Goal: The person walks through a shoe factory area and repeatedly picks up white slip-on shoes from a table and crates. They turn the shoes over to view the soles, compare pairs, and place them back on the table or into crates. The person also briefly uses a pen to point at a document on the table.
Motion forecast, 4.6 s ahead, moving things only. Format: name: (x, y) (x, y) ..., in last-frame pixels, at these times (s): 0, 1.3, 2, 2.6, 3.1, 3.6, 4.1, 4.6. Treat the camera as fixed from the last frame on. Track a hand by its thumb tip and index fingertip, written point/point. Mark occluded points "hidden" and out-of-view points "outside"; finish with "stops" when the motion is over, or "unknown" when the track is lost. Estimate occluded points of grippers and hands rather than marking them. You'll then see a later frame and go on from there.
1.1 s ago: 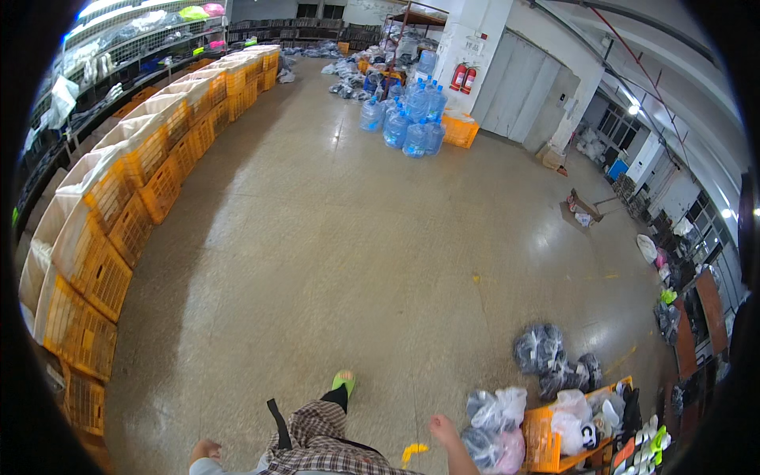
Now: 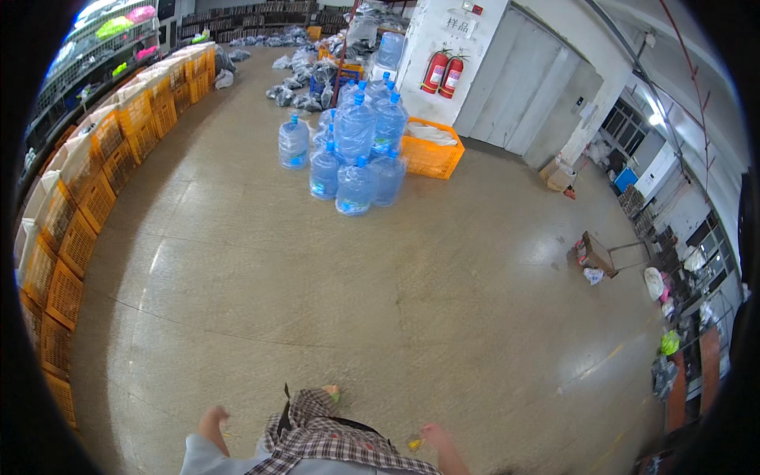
left hand: (230, 412)/(225, 412) (423, 161)/(420, 162) (445, 299)/(445, 305) (369, 407)/(370, 411) outside unknown
right hand: (421, 434)/(422, 433) (477, 227)/(475, 230) (391, 215)/(386, 217) (275, 318)/(273, 322) (189, 431)/(188, 431) outside unknown

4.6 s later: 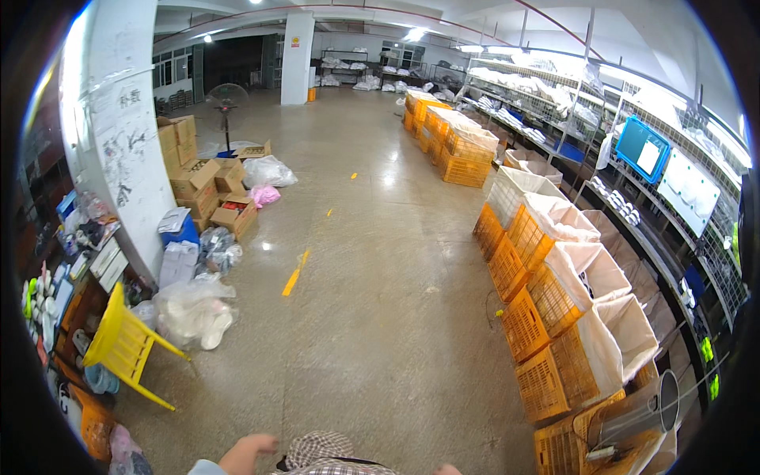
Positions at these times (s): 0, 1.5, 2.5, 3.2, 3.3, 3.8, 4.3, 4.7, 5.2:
left hand: (277, 451)/(274, 446) (424, 174)/(421, 176) (476, 151)/(474, 153) (501, 144)/(500, 146) (499, 143)/(498, 145) (492, 133)/(491, 134) (474, 126)/(472, 127) (469, 114)/(467, 115) (470, 109)/(468, 110)
right hand: (428, 468)/(428, 468) (471, 189)/(470, 192) (503, 161)/(502, 163) (509, 149)/(508, 150) (506, 146)/(506, 147) (497, 138)/(498, 138) (481, 122)/(480, 124) (481, 115)/(480, 118) (487, 109)/(487, 113)

